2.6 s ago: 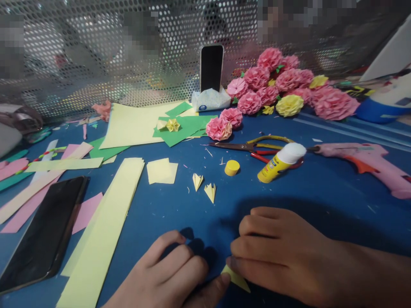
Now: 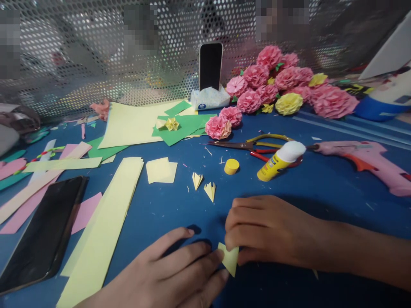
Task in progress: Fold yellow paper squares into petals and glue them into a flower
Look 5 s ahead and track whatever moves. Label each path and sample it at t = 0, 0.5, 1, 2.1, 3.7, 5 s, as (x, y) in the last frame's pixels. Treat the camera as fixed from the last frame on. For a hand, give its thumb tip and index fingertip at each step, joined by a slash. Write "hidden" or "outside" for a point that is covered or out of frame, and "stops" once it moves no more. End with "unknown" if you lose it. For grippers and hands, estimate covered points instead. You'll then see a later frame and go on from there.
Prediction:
yellow folded paper petal: (229, 258) (234, 271) (241, 282) (236, 277) (232, 259) (227, 262)
left hand: (215, 294)/(228, 276) (223, 268)/(230, 268) (237, 271)/(236, 277) (229, 257)/(229, 266) (211, 293)/(232, 279) (211, 295)/(232, 283)
right hand: (234, 260)/(231, 249) (245, 278)/(237, 266) (249, 283)/(241, 272) (257, 302)/(236, 288) (239, 268)/(230, 250) (222, 252)/(227, 252)

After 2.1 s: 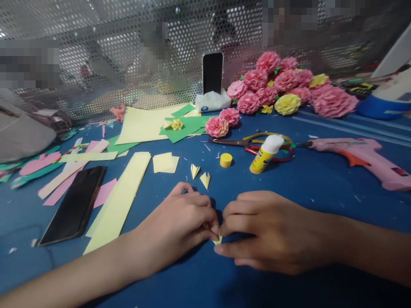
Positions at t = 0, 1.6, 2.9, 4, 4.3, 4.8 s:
left hand: (217, 231)/(216, 237) (198, 251)/(218, 248) (198, 255)/(217, 250) (200, 250)/(219, 246) (199, 249)/(218, 248) (199, 243)/(217, 245)
right hand: (234, 261)/(219, 252) (223, 236)/(218, 225) (211, 226)/(216, 227) (211, 224)/(219, 229) (213, 223)/(216, 227) (233, 248)/(221, 243)

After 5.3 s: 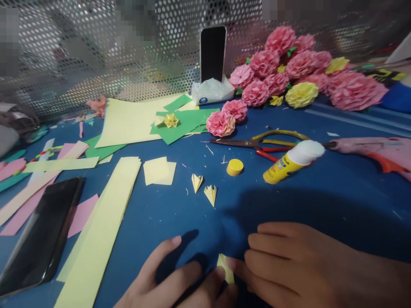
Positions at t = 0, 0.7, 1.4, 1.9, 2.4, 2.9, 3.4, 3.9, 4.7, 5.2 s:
yellow folded paper petal: (225, 269) (202, 210) (197, 198) stops
yellow paper square: (162, 173) (162, 173) (161, 174) (172, 182) (235, 260) (234, 270) (234, 269) (235, 269) (233, 268) (238, 270)
right hand: (259, 288)/(239, 286) (265, 245)/(249, 259) (265, 247)/(248, 261) (258, 240)/(243, 245) (238, 247)/(242, 245) (271, 290)/(240, 278) (270, 286)/(243, 280) (267, 284)/(240, 284) outside/(217, 258) (250, 303)/(245, 252)

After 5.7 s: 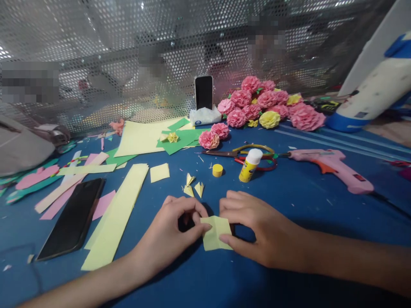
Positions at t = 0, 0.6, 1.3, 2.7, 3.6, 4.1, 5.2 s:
yellow paper square: (216, 233) (216, 236) (216, 235) (214, 235) (217, 249) (212, 241) (210, 235)
left hand: (205, 220)/(205, 224) (200, 235)/(212, 237) (207, 240)/(215, 242) (202, 226)/(207, 235) (206, 238)/(212, 204) (203, 224)/(210, 229) (208, 231)/(205, 238)
right hand: (221, 234)/(233, 236) (233, 230)/(221, 234) (237, 234)/(223, 244) (223, 226)/(221, 234) (216, 240)/(222, 236) (221, 230)/(219, 232) (228, 231)/(220, 242)

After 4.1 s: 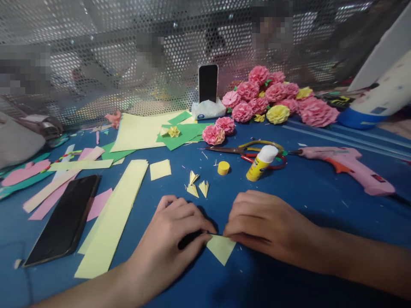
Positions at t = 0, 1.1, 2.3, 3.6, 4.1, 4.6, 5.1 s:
yellow paper square: (221, 247) (219, 241) (216, 249) (213, 243) (219, 246) stops
left hand: (210, 228)/(218, 235) (217, 237)/(213, 244) (202, 255)/(218, 249) (196, 232)/(200, 238) (207, 248)/(216, 248) (209, 247)/(215, 252) (203, 253)/(211, 259)
right hand: (232, 236)/(228, 238) (241, 239)/(229, 248) (220, 278)/(200, 231) (226, 233)/(240, 238) (236, 232)/(219, 242) (232, 235)/(224, 242) (236, 234)/(217, 238)

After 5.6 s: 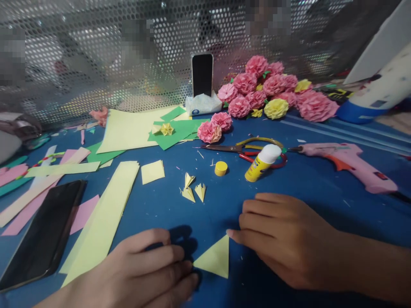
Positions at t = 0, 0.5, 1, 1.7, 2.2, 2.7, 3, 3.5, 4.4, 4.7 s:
yellow paper square: (216, 258) (219, 234) (219, 244) (217, 250) (217, 249) (217, 248) (215, 246) (216, 241) (223, 242) (220, 238)
left hand: (186, 286)/(200, 280) (206, 266)/(213, 245) (210, 270)/(212, 255) (211, 275)/(214, 252) (211, 274)/(216, 251) (210, 273)/(214, 250) (202, 263)/(205, 249) (215, 302)/(221, 274) (210, 257)/(217, 248) (206, 251)/(218, 248)
right hand: (251, 237)/(234, 242) (230, 232)/(248, 241) (221, 245)/(229, 236) (231, 254)/(229, 251) (235, 251)/(222, 246) (237, 263)/(230, 265) (245, 273)/(237, 279) (227, 237)/(226, 242) (231, 229)/(222, 240) (238, 239)/(223, 243)

